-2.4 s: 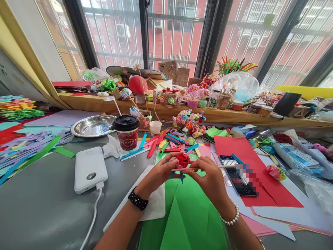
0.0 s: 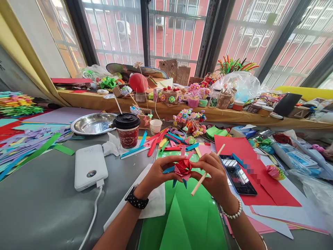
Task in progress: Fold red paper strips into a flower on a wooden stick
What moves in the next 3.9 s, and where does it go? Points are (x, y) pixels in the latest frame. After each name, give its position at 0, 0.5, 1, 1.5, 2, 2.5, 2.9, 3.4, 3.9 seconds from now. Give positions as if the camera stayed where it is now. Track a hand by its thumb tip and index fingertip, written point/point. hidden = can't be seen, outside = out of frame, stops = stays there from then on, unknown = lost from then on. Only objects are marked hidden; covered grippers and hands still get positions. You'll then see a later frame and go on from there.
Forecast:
red paper flower with pink and blue petals: (183, 169) (182, 169) (182, 169) (180, 164) (178, 159) (187, 158) (185, 165) stops
left hand: (182, 181)/(185, 159) (183, 181)/(184, 160) (182, 179)/(184, 159) (178, 174)/(179, 153) (173, 156)/(179, 159) (190, 175)/(186, 161) (185, 170)/(187, 162) (184, 168)/(186, 162) (183, 167)/(185, 161)
right hand: (189, 172)/(190, 165) (189, 172)/(190, 169) (189, 171)/(189, 169) (192, 170)/(193, 159) (192, 168)/(188, 163) (194, 163)/(197, 167) (193, 163)/(196, 170) (193, 164)/(192, 167) (192, 164)/(192, 167)

